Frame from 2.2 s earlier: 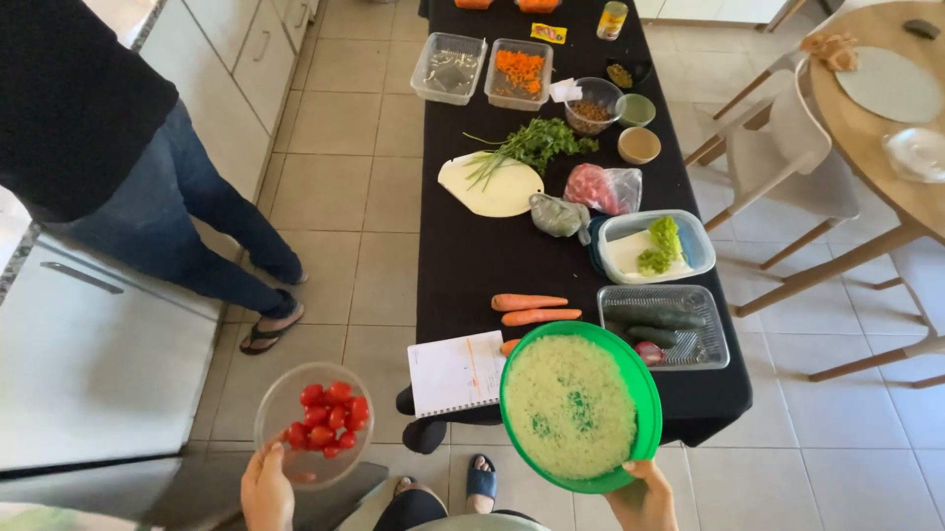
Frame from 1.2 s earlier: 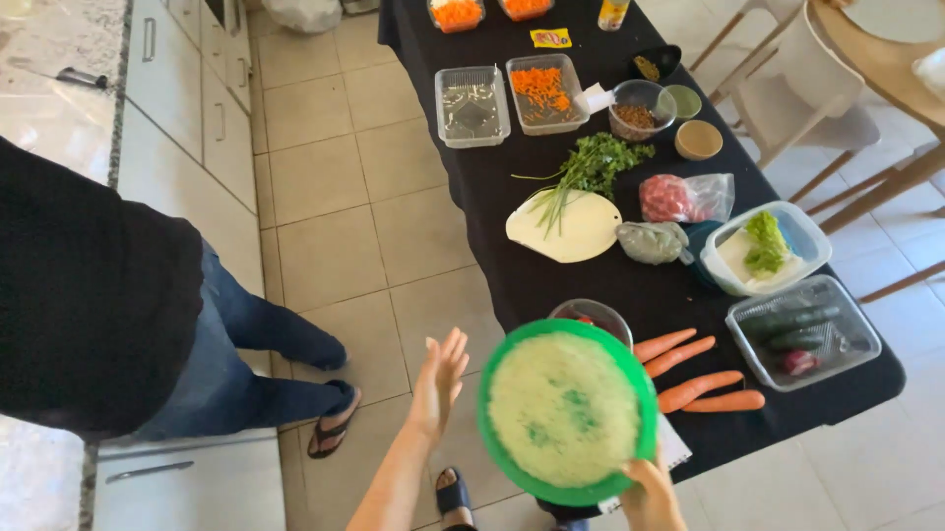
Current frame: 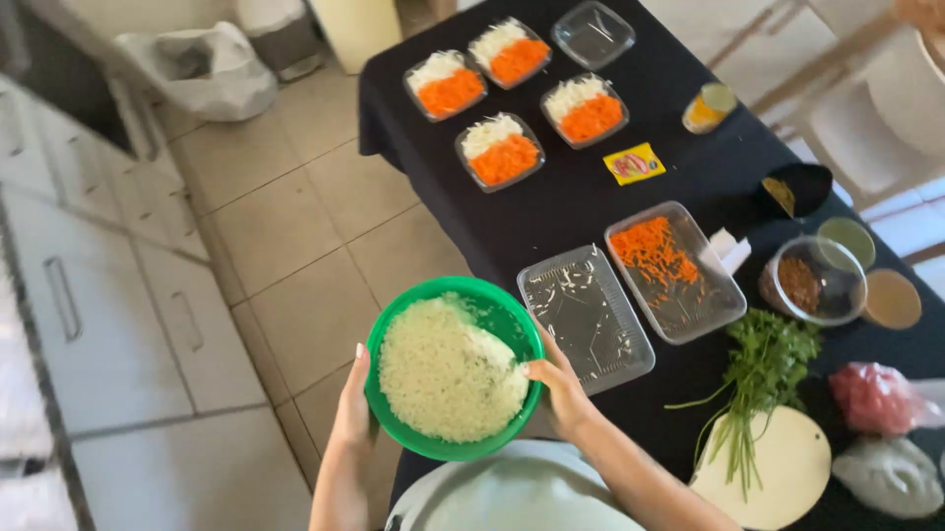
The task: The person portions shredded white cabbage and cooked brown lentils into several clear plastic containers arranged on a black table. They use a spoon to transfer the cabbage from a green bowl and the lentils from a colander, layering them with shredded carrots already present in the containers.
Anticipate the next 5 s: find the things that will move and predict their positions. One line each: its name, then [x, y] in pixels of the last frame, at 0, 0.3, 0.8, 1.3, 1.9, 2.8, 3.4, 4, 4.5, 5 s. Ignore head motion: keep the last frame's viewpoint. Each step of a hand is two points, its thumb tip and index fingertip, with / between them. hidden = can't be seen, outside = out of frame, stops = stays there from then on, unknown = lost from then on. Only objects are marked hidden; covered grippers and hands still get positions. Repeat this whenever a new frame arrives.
green bowl of white food: [453, 369] [444, 274] [545, 162] [455, 110] [99, 173] [18, 194] outside outside stops
left hand: [361, 345]/[404, 338] [385, 218]/[398, 217] [479, 98]/[484, 89] outside/[349, 11] outside outside outside [117, 86]/[105, 97] [175, 62]/[168, 69] [177, 74]/[183, 84]
right hand: [527, 371]/[522, 312] [501, 246]/[526, 217] [594, 160]/[604, 157] [508, 109]/[497, 104] [84, 104]/[69, 89] outside [82, 118]/[92, 119] [71, 20]/[86, 38] [90, 59]/[90, 79] [88, 94]/[99, 98]

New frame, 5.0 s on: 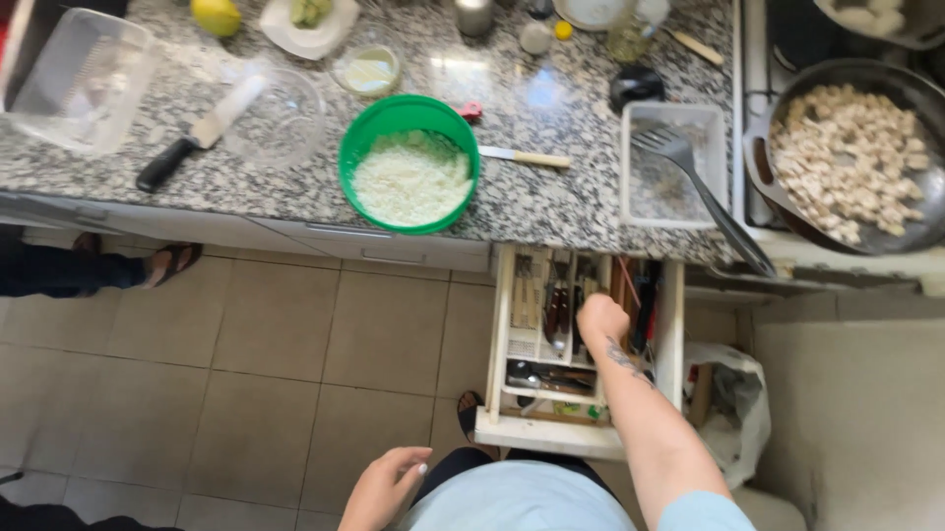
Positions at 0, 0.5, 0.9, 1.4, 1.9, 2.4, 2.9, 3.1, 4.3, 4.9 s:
green bowl of white food: [409, 164] [409, 164] [397, 178] [269, 443] outside outside outside outside outside outside
metal spoon with cream handle: hidden [569, 226] [457, 111] [211, 430] outside outside outside outside outside outside
left hand: [421, 466]/[431, 455] [364, 234]/[352, 227] [374, 239]/[354, 230] [305, 511]/[254, 529] outside outside outside outside outside outside
right hand: [592, 313]/[591, 318] [585, 257]/[576, 282] [474, 173]/[475, 159] [244, 376]/[209, 424] outside outside outside outside outside outside

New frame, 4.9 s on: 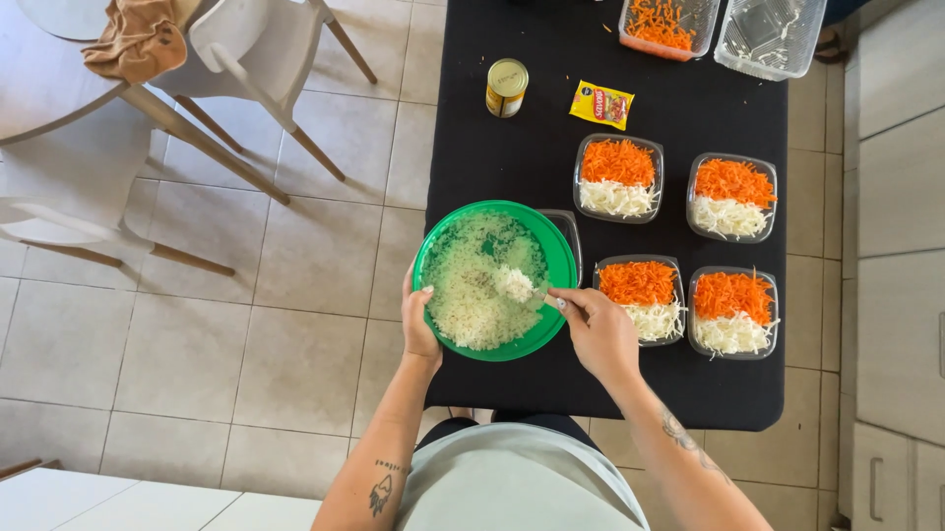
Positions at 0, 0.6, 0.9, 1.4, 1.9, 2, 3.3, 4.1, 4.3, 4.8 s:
green bowl of white food: [495, 280] [497, 289] [496, 297] [479, 293] [423, 287] [414, 293] [455, 299] [446, 285] [422, 295] [422, 301]
metal spoon with cream handle: [542, 295] [522, 269] [512, 311] [527, 300] [564, 274] [560, 274] [477, 312] [546, 279] [548, 276] [558, 274]
left hand: [433, 289]/[421, 254] [437, 295]/[426, 254] [443, 298]/[431, 252] [426, 299]/[414, 262] [367, 310]/[351, 283] [356, 316]/[342, 290] [399, 309]/[384, 268] [393, 301]/[377, 271] [370, 313]/[352, 285] [369, 321]/[350, 292]
right hand: [562, 301]/[552, 296] [555, 290]/[535, 275] [525, 314]/[510, 306] [548, 305]/[534, 298] [587, 281]/[573, 272] [577, 284]/[563, 276] [500, 316]/[472, 309] [576, 291]/[555, 276] [572, 288]/[555, 276] [595, 288]/[571, 277]

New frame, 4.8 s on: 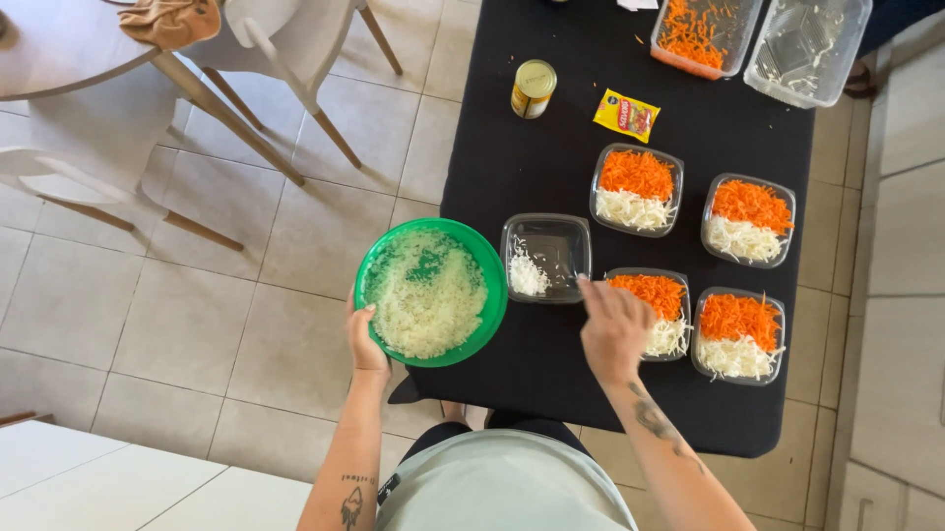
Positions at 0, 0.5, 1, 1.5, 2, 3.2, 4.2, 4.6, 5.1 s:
green bowl of white food: [431, 292] [465, 296] [463, 287] [431, 283] [430, 286] [449, 285] [434, 300] [474, 316] [476, 305]
metal spoon with cream handle: [570, 279] [469, 299] [507, 293] [562, 279] [566, 277] [536, 286] [580, 274] [502, 327] [524, 313]
left hand: [377, 306]/[361, 275] [408, 298]/[397, 256] [409, 293]/[400, 253] [377, 298]/[363, 266] [378, 302]/[363, 269] [395, 293]/[384, 262] [374, 313]/[360, 284] [416, 332]/[399, 304] [420, 322]/[405, 296]
right hand: [606, 296]/[583, 283] [490, 310]/[463, 299] [534, 303]/[512, 289] [588, 295]/[570, 278] [601, 300]/[577, 282] [563, 298]/[545, 282] [611, 306]/[593, 284] [529, 337]/[506, 331] [552, 315]/[528, 309]

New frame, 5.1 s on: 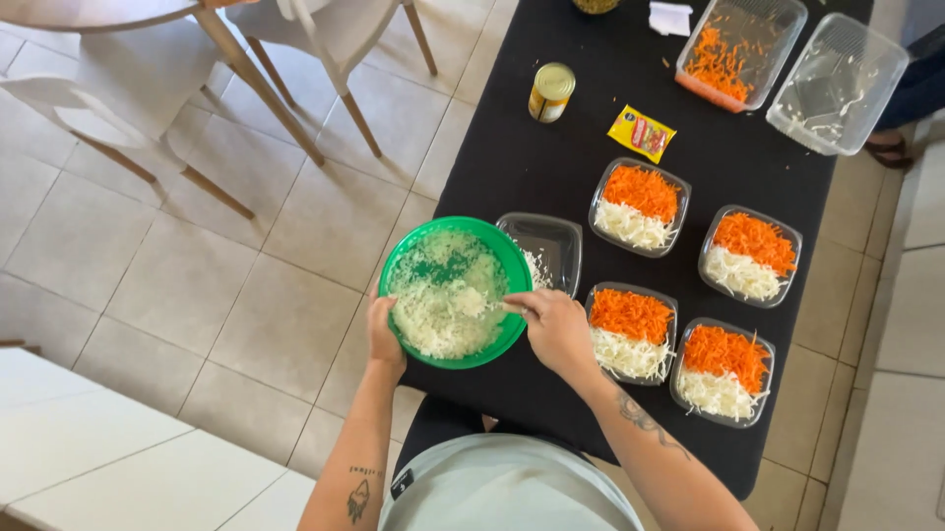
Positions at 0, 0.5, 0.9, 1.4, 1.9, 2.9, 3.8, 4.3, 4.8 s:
green bowl of white food: [455, 292] [417, 282] [400, 285] [404, 288] [430, 296] [436, 287] [414, 292] [439, 293] [447, 294]
metal spoon with cream handle: [499, 305] [546, 271] [537, 278] [542, 282] [475, 278] [520, 287] [542, 285] [472, 275] [452, 309]
left hand: [394, 298]/[387, 271] [359, 291]/[356, 272] [337, 294]/[338, 276] [344, 299]/[345, 284] [371, 300]/[369, 284] [380, 290]/[375, 263] [353, 300]/[346, 277] [380, 293]/[372, 264] [385, 292]/[378, 263]
right hand: [527, 312]/[504, 302] [575, 285]/[555, 271] [565, 305]/[545, 285] [574, 309]/[553, 291] [507, 300]/[479, 285] [550, 300]/[527, 285] [569, 308]/[550, 293] [508, 294]/[480, 282] [478, 317]/[450, 309]

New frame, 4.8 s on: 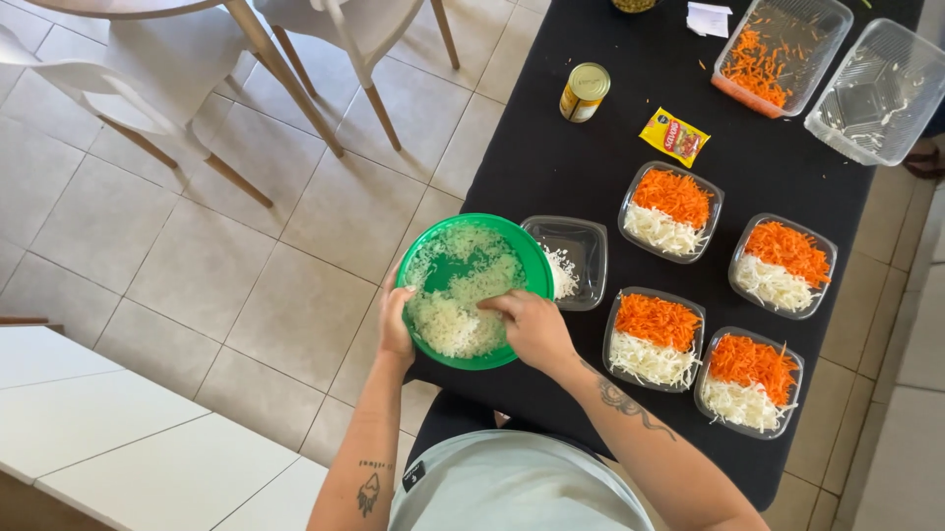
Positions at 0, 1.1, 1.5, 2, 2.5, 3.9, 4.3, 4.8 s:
green bowl of white food: [475, 291] [450, 300] [454, 296] [447, 299] [440, 295] [414, 321] [434, 319] [473, 311]
metal spoon with cream handle: [481, 307] [570, 278] [573, 285] [580, 291] [607, 294] [615, 280] [530, 296] [473, 330]
left hand: [415, 287]/[407, 257] [398, 300]/[388, 276] [401, 294]/[390, 271] [393, 299]/[388, 280] [383, 297]/[391, 286] [356, 331]/[369, 320] [370, 326]/[378, 321] [413, 305]/[411, 276]
right hand: [508, 316]/[479, 307] [596, 305]/[576, 288] [598, 312]/[579, 294] [604, 320]/[587, 299] [626, 317]/[618, 298] [637, 309]/[628, 287] [565, 318]/[552, 302] [501, 339]/[476, 336]

